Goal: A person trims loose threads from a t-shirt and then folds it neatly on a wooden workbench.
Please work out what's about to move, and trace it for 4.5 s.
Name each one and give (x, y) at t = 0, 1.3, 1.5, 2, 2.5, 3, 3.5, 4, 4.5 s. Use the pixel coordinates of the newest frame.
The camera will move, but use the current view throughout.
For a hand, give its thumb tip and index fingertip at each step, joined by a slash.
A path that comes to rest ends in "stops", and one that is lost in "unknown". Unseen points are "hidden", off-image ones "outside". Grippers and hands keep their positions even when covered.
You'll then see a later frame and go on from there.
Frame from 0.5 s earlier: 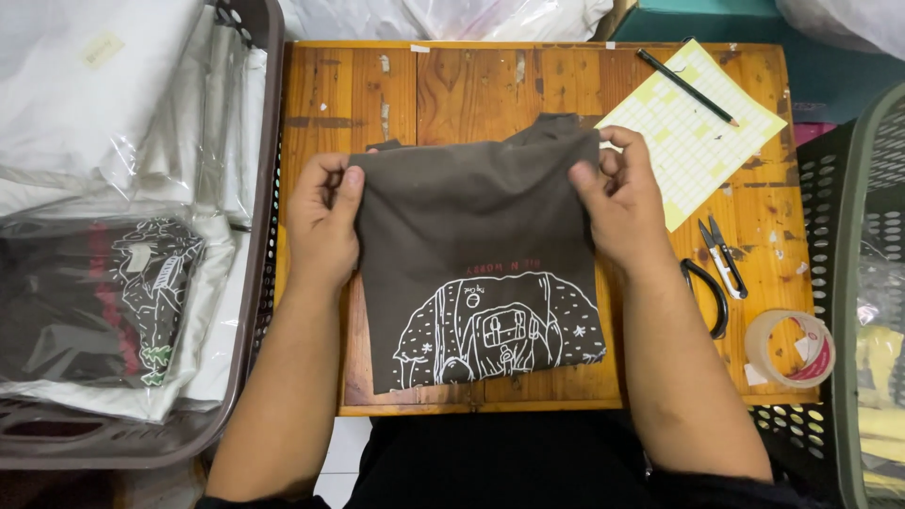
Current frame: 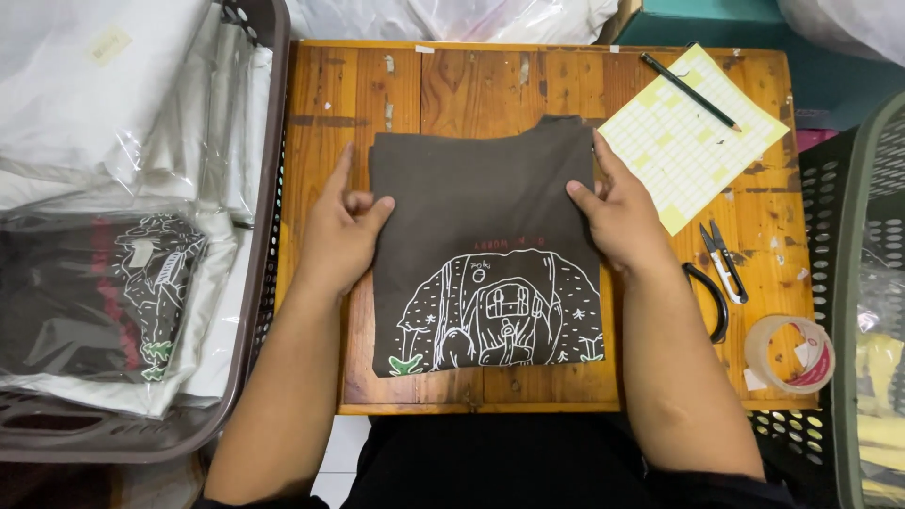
dark gray printed t-shirt: (485, 250) (475, 247) (475, 248) (474, 251) (478, 252) (480, 288) (501, 303) (503, 293) (476, 221)
left hand: (381, 203)/(340, 154) (363, 273)/(365, 238) (380, 342)/(376, 285) (502, 318)/(496, 252) (471, 373)/(479, 320) (476, 380)/(477, 367) (428, 336)/(419, 331) (408, 266)/(418, 265) (392, 249)/(359, 216)
right hand: (583, 188)/(603, 142) (579, 312)/(575, 274) (577, 353)/(568, 306) (524, 310)/(541, 242) (532, 438)/(518, 306) (554, 383)/(532, 339) (602, 287)/(583, 282) (604, 296)/(608, 237) (577, 235)/(608, 193)

